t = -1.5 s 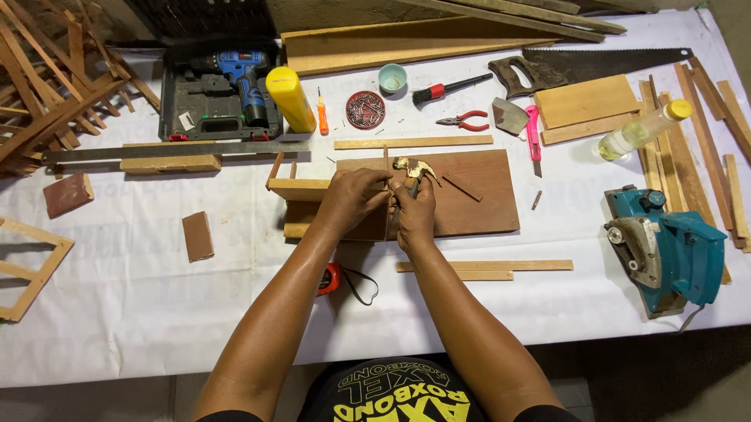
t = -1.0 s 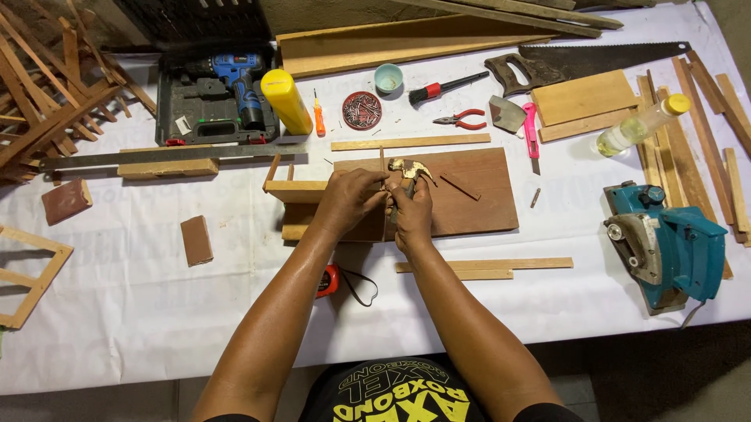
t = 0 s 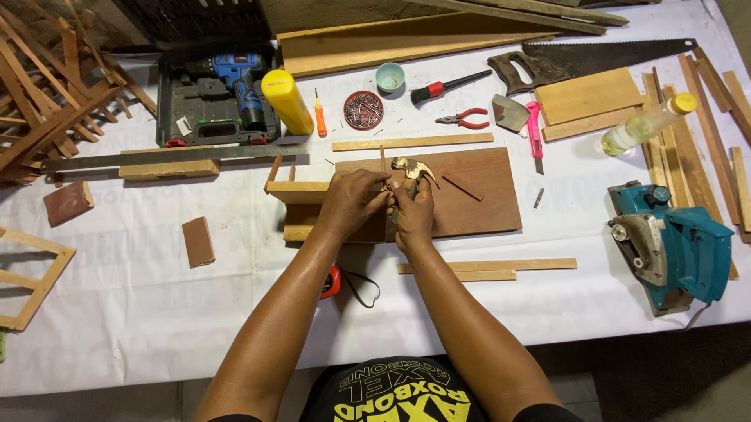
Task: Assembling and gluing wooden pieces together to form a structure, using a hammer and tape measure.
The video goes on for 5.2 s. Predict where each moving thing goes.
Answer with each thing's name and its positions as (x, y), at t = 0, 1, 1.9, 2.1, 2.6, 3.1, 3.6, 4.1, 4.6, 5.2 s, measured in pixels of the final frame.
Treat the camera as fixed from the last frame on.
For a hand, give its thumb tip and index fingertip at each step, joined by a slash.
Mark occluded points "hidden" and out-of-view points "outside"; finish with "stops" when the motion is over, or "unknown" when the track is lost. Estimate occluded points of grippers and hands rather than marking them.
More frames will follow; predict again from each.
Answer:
claw hammer with black handle: (412, 179) (415, 209) (424, 201) (418, 203) (417, 201) (416, 200) (424, 206) (438, 211) (451, 215) (451, 215)
wooden structure with thin legs: (318, 204) (320, 204) (317, 205) (315, 204) (315, 205) (314, 206) (313, 208) (342, 193) stops
left hand: (389, 198)/(385, 176) (389, 195)/(388, 177) (386, 197)/(385, 177) (387, 197)/(386, 177) (385, 197)/(384, 176) (385, 196)/(383, 176) (384, 199)/(380, 180) (454, 209)/(448, 197) (401, 125)/(397, 121) (362, 127)/(362, 129)
right hand: (394, 181)/(402, 176) (421, 205)/(411, 209) (431, 195)/(421, 200) (421, 196)/(413, 203) (421, 194)/(414, 201) (421, 195)/(413, 204) (421, 214)/(428, 187) (448, 218)/(444, 209) (410, 137)/(410, 125) (377, 121)/(378, 115)

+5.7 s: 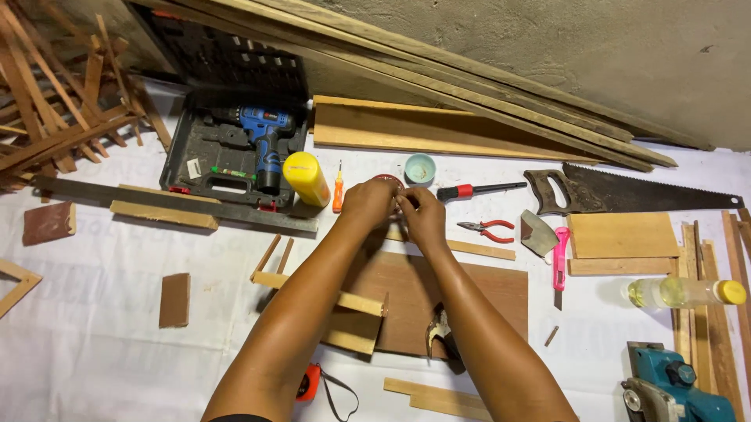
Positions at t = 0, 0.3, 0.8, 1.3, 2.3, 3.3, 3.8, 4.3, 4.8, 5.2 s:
wooden structure with thin legs: (329, 311) (329, 311) (291, 324) (283, 326) (295, 322) (291, 320) stops
left hand: (396, 202)/(394, 195) (411, 238)/(412, 233) (365, 325)/(370, 288) (367, 323)/(366, 302) stops
right hand: (399, 198)/(402, 195) (416, 230)/(417, 230) (385, 301)/(384, 298) (381, 300)/(380, 297) (378, 302)/(376, 296) (374, 307)/(375, 306) (372, 307)/(374, 299) (379, 304)/(375, 296) stops

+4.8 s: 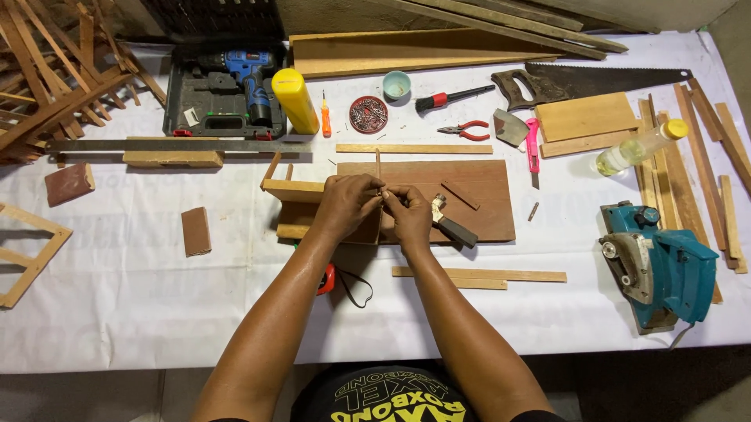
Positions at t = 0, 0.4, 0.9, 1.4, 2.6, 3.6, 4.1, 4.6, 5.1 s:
claw hammer with black handle: (447, 224) (447, 224) (447, 224) (447, 224) (447, 224) (436, 217) (453, 230) (431, 220) (410, 210)
right hand: (385, 192)/(387, 191) (385, 191)/(384, 193) (384, 197)/(385, 195) (406, 209)/(407, 204) (389, 192)/(395, 183) (420, 223)/(431, 202) (441, 245)/(466, 210) (434, 219)/(426, 219) (413, 207)/(405, 213)

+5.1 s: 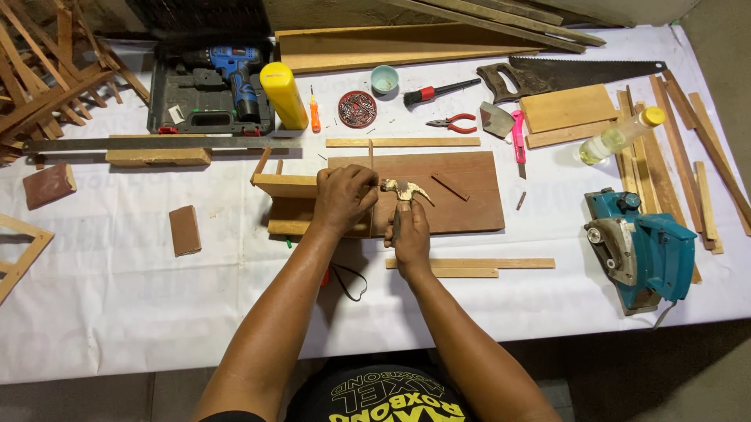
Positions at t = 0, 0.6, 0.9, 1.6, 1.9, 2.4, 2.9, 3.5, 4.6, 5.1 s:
claw hammer with black handle: (402, 205) (401, 206) (401, 206) (407, 205) (401, 207) (407, 219) hidden hidden (428, 222) (428, 222)
wooden structure with thin legs: (306, 199) (307, 199) (307, 198) (306, 199) (308, 199) (304, 205) (329, 209) (328, 207) (319, 201) (325, 195)
left hand: (377, 191)/(374, 179) (378, 192)/(375, 181) (378, 191)/(375, 181) (376, 193)/(375, 182) (377, 194)/(376, 177) (378, 198)/(375, 173) (440, 217)/(438, 194) (377, 206)/(375, 182) (265, 173)/(284, 168) (291, 170)/(296, 152)
right hand: (404, 203)/(397, 208) (404, 209)/(396, 215) (410, 208)/(402, 211) (409, 206)/(400, 210) (403, 208)/(396, 215) (408, 234)/(413, 207) (438, 211)/(440, 198) (381, 208)/(375, 189) (381, 199)/(382, 202) (403, 199)/(402, 191)

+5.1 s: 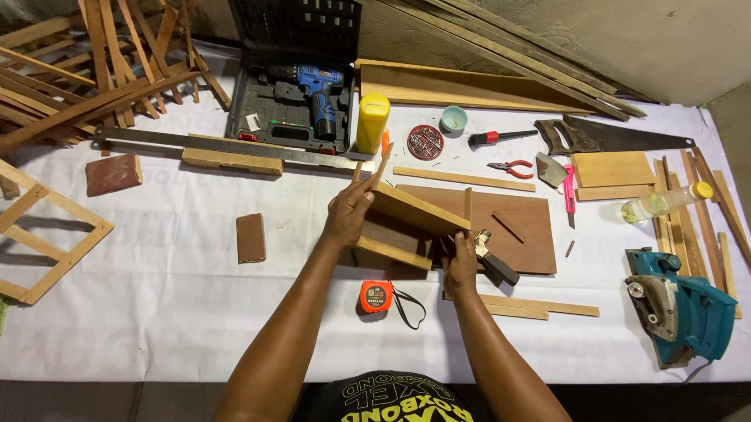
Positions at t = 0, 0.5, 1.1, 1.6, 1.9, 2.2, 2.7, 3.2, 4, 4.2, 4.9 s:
claw hammer with black handle: (490, 258) (490, 258) (490, 258) (490, 258) (490, 258) (481, 254) (527, 226) (540, 201) (537, 195) (533, 194) (528, 211)
wooden structure with thin legs: (401, 223) (436, 214) (471, 211) (463, 212) (463, 210) (462, 213) (459, 214) (458, 216) stops
left hand: (370, 194)/(374, 177) (443, 202)/(451, 176) (479, 199)/(478, 176) (489, 198)/(478, 184) (489, 197)/(480, 182) (484, 200)/(479, 175) (493, 195)/(495, 181) (495, 198)/(501, 179) (492, 199)/(496, 184) (493, 199)/(499, 184) (495, 207)/(498, 174)
right hand: (460, 234)/(455, 225) (460, 236)/(448, 229) (496, 210)/(498, 195) (491, 200)/(490, 182) (496, 199)/(497, 182) (481, 255)/(486, 249) (519, 235)/(520, 220) (546, 211)/(545, 189) (543, 210)/(540, 188) (539, 211)/(537, 187) (526, 223)/(531, 206)

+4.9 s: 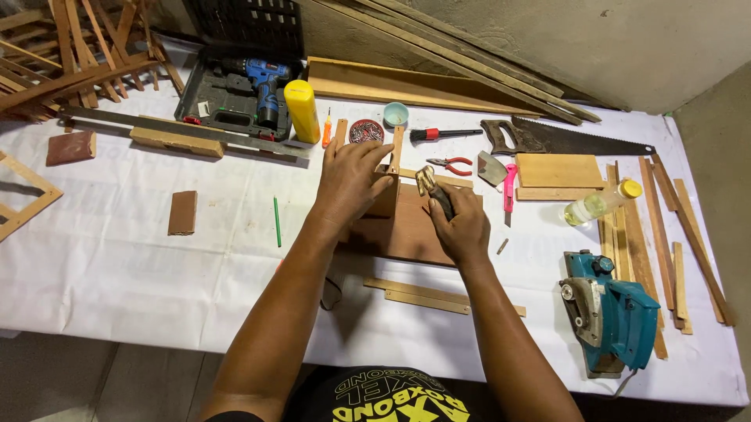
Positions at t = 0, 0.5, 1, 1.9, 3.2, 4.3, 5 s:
claw hammer with black handle: (435, 191) (426, 254) (428, 260) stops
wooden structure with thin legs: (373, 195) (363, 199) (363, 199) (369, 193) (360, 196) stops
left hand: (391, 180)/(390, 146) (426, 270)/(425, 249) (382, 255)/(375, 260) (330, 190)/(335, 168) (325, 235)/(334, 240) (441, 251)/(438, 236) (330, 207)/(324, 187)
right hand: (431, 202)/(438, 185) (428, 272)/(431, 252) (406, 222)/(410, 202) (394, 195)/(396, 182) (418, 194)/(419, 181) (445, 237)/(453, 228) (367, 234)/(369, 211)

